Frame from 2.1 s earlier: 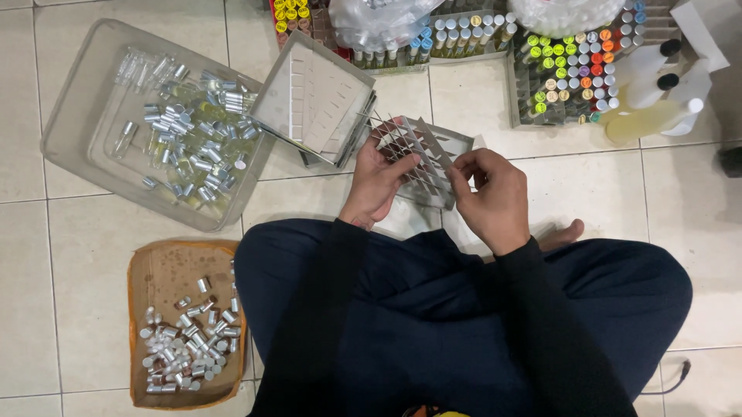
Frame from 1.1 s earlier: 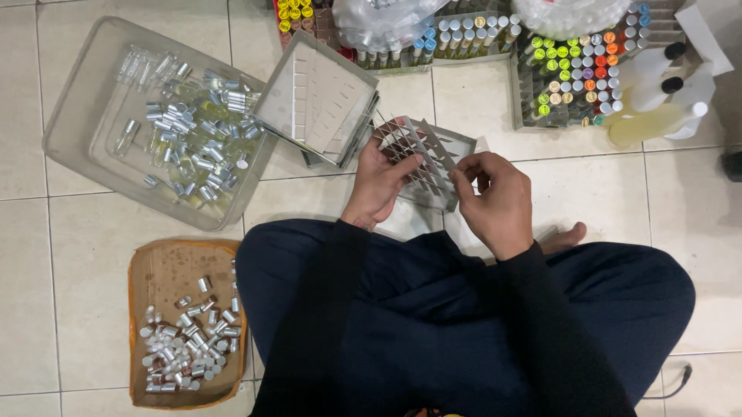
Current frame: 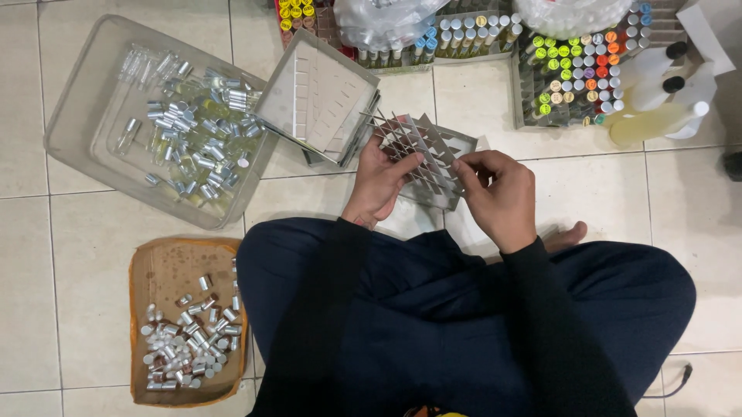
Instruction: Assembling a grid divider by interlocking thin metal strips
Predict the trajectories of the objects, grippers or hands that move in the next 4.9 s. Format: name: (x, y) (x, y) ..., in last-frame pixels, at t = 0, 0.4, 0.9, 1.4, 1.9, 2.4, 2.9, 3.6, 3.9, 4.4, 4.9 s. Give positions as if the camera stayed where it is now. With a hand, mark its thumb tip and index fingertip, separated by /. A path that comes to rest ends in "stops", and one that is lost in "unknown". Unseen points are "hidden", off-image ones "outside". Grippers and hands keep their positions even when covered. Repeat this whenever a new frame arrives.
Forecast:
right hand: (460, 163)/(460, 164) (461, 162)/(462, 160) (461, 173)/(459, 161) (462, 169)/(457, 159) (458, 168)/(457, 156) (458, 169)/(456, 159) (459, 167)/(456, 163) (456, 164)/(455, 161) (458, 167)/(455, 167) (455, 158)/(450, 147) (453, 159)/(443, 147)

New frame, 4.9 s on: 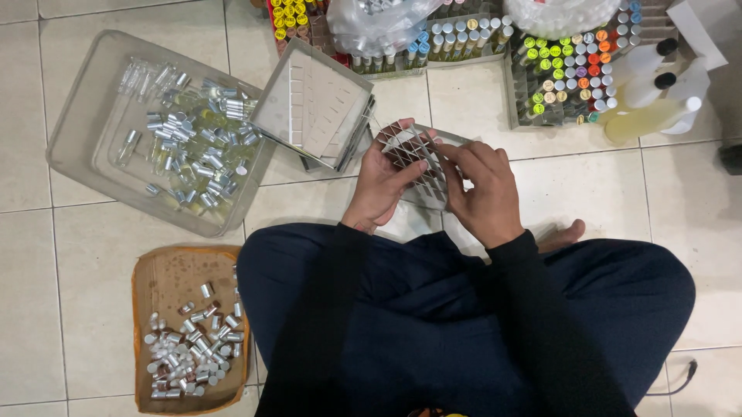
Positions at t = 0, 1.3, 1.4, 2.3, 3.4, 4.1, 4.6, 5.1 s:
right hand: (447, 161)/(436, 149) (449, 162)/(453, 131) (450, 171)/(453, 132) (445, 174)/(447, 142) (447, 166)/(455, 165) (452, 166)/(462, 172) stops

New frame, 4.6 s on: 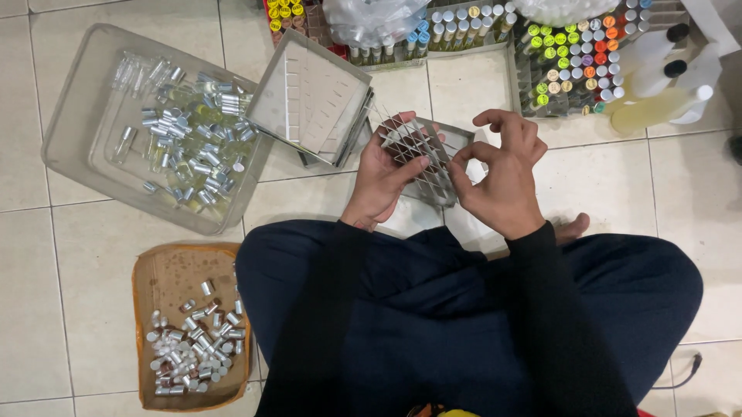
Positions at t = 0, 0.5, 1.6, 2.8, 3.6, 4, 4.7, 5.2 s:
right hand: (453, 168)/(463, 171) (448, 165)/(458, 171) (443, 159)/(456, 127) (452, 164)/(462, 168) (449, 170)/(456, 171) (452, 166)/(452, 162) (448, 164)/(462, 146) (453, 151)/(462, 126)

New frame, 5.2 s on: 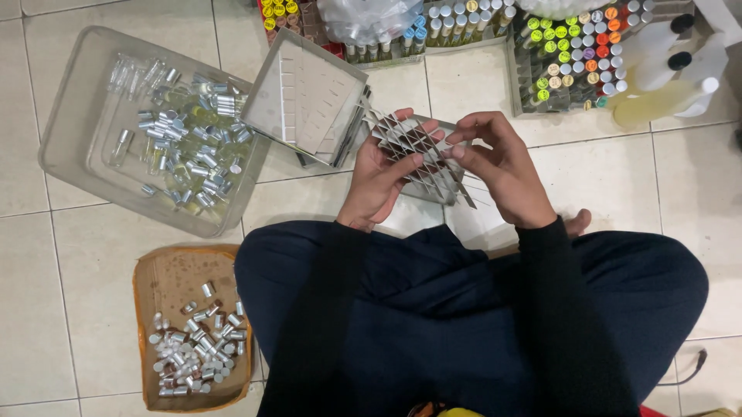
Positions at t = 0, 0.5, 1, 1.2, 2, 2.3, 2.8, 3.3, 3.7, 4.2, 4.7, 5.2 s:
interlocked strip grid divider: (415, 153) (410, 152) (414, 161) (421, 172) (425, 176) (423, 174) (420, 169) (408, 153) stops
slotted grey strip: hidden (492, 159) (499, 163) (499, 163) (499, 163) (499, 163) (499, 163) (488, 160) (495, 154) (477, 160) (465, 164) (456, 159)
left hand: (422, 160)/(410, 113) (413, 156)/(403, 113) (416, 175)/(414, 117) (414, 181)/(417, 120) (417, 187)/(422, 124) (417, 183)/(420, 123) (415, 177)/(415, 120) (413, 162)/(407, 114) (408, 154)/(398, 112) stops
right hand: (452, 151)/(461, 125) (502, 178)/(511, 159) (490, 153)/(494, 143) (491, 172)/(486, 154) (466, 189)/(461, 159) (469, 174)/(463, 153) (495, 151)/(491, 137) (493, 177)/(510, 161) (496, 168)/(499, 155) (481, 174)/(475, 163) (476, 172)/(470, 165) (469, 171)/(468, 163)

